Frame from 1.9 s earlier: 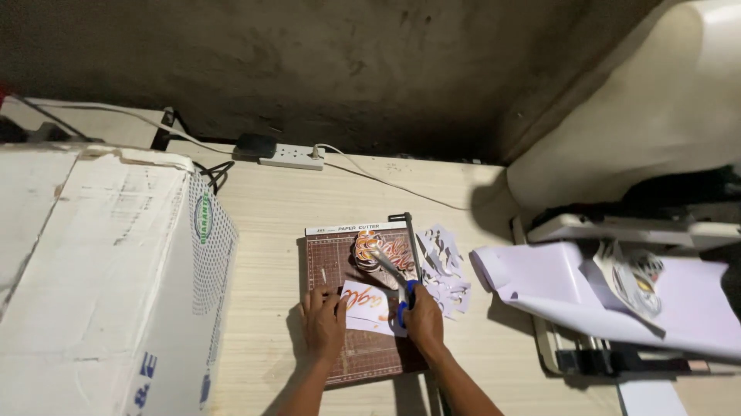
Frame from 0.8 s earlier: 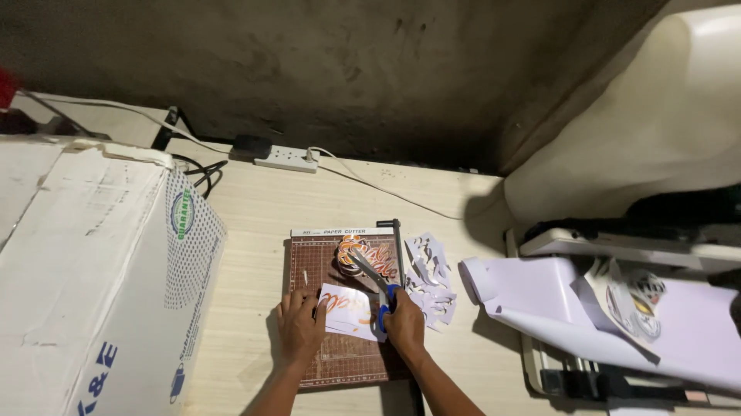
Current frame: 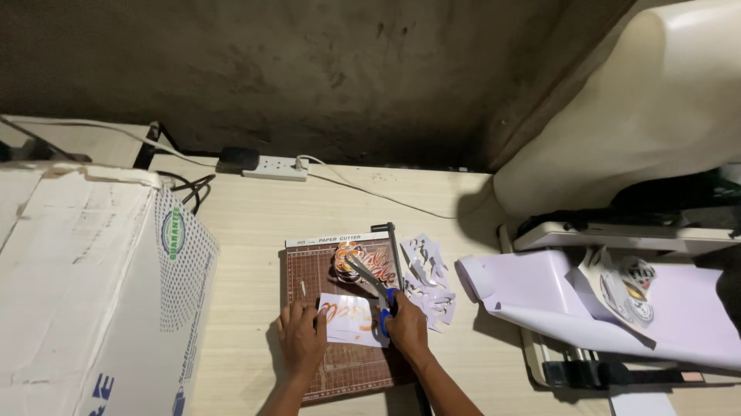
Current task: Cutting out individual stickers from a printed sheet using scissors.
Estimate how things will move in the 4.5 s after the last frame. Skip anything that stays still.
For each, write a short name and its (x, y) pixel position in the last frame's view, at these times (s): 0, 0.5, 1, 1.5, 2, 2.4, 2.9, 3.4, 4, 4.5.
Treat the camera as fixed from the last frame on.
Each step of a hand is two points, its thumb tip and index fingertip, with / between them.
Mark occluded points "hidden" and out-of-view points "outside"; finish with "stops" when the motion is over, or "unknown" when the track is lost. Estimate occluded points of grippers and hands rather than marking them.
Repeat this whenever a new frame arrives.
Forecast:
blue-handled scissors: (380, 291) (386, 295) (391, 309) (405, 297) (405, 296) (396, 292) (422, 291) (379, 351) stops
white sheet with orange Eagle sticker: (350, 319) (350, 319) (347, 321) (359, 326) (352, 331) (351, 333) (336, 311) (311, 292) (319, 286) (333, 295)
stack of printed sticker sheets: (350, 321) (350, 321) (347, 325) (352, 329) (347, 330) (344, 336) (366, 351) (323, 344) stops
left hand: (325, 313)/(317, 318) (327, 320)/(321, 320) (313, 313)/(319, 307) (338, 319)/(348, 306) (342, 313)/(349, 313) (342, 319)/(345, 313) (347, 338)/(357, 328) (339, 302)/(339, 295) (347, 308)/(354, 310) (358, 320)/(369, 320)
right hand: (388, 316)/(391, 303) (395, 317)/(398, 309) (382, 323)/(383, 317) (378, 308)/(382, 313) (378, 307)/(372, 306) (375, 305)/(365, 308) (391, 292)/(390, 294) (363, 392)/(369, 375) (368, 384)/(377, 382) (367, 393)/(370, 379)

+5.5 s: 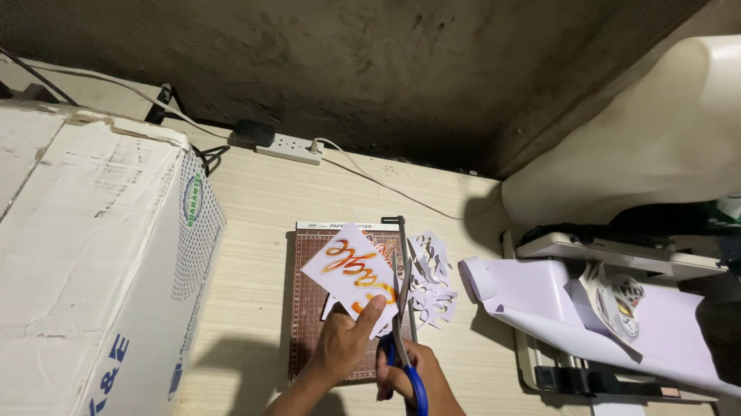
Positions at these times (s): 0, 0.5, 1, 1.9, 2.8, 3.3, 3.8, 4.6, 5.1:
blue-handled scissors: (398, 333) (402, 332) (404, 334) (411, 340) (411, 339) (413, 336) (412, 322) (401, 320) (399, 320)
white sheet with orange Eagle sticker: (353, 274) (359, 267) (370, 270) (383, 278) (390, 288) (395, 284) (390, 273) (387, 271) (380, 275)
left hand: (378, 300)/(388, 302) (376, 295)/(383, 291) (374, 295)/(374, 314) (384, 305)/(380, 326) (385, 314)/(366, 337) (385, 314)/(354, 336) (377, 293)/(357, 311) (379, 274)/(349, 294) (375, 279)/(369, 305)
right hand: (382, 371)/(384, 370) (397, 375)/(407, 378) (397, 384)/(397, 374) (404, 392)/(409, 384) (413, 395)/(419, 384) (419, 390)/(431, 379) (415, 365)/(427, 359) (407, 366)/(411, 357) (404, 371)/(397, 362)

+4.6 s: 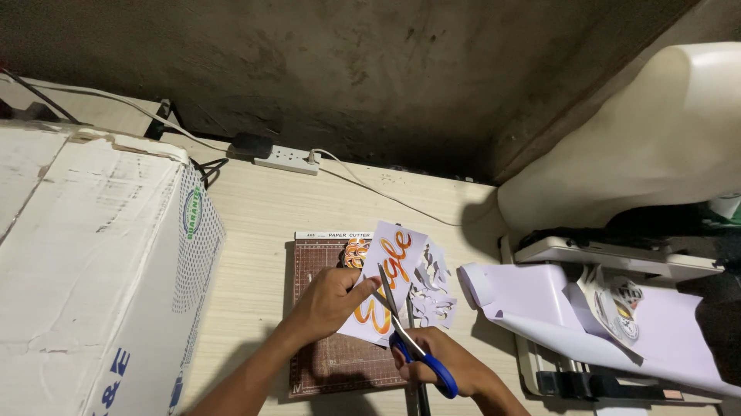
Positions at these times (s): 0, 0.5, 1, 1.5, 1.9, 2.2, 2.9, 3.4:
blue-handled scissors: (399, 329) (397, 330) (397, 324) (398, 323) (403, 329) (410, 333) (410, 333) (417, 338)
white sheet with orange Eagle sticker: (384, 281) (378, 284) (372, 301) (372, 299) (372, 298) (373, 293) (381, 302) (387, 309)
left hand: (377, 283)/(348, 304) (373, 288)/(368, 314) (374, 307)/(382, 308) (369, 309)/(376, 299) (371, 300)/(382, 302) (371, 292)/(378, 305) (373, 294)/(358, 331) (377, 298)/(348, 333)
right hand: (405, 375)/(410, 367) (403, 380)/(396, 372) (384, 378)/(383, 366) (389, 371)/(388, 366) (400, 373)/(403, 375) (407, 378)/(412, 378) (412, 385)/(414, 377) (430, 391)/(444, 384)

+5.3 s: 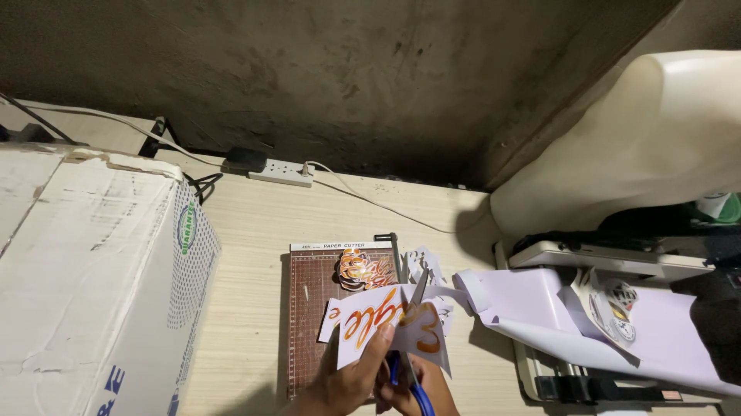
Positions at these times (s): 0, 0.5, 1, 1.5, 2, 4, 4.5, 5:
blue-handled scissors: (403, 332) (409, 330) (416, 329) (426, 331) (427, 340) hidden hidden (431, 347)
white sheet with orange Eagle sticker: (388, 324) (386, 320) (383, 306) (381, 308) (382, 321) (406, 321) (405, 327) (399, 342)
left hand: (387, 331)/(399, 316) (375, 325)/(383, 313) (370, 302)/(382, 295) (369, 292)/(379, 297) (369, 293)/(378, 313) (390, 308)/(404, 300) (387, 305)/(403, 306) (384, 313)/(399, 331)

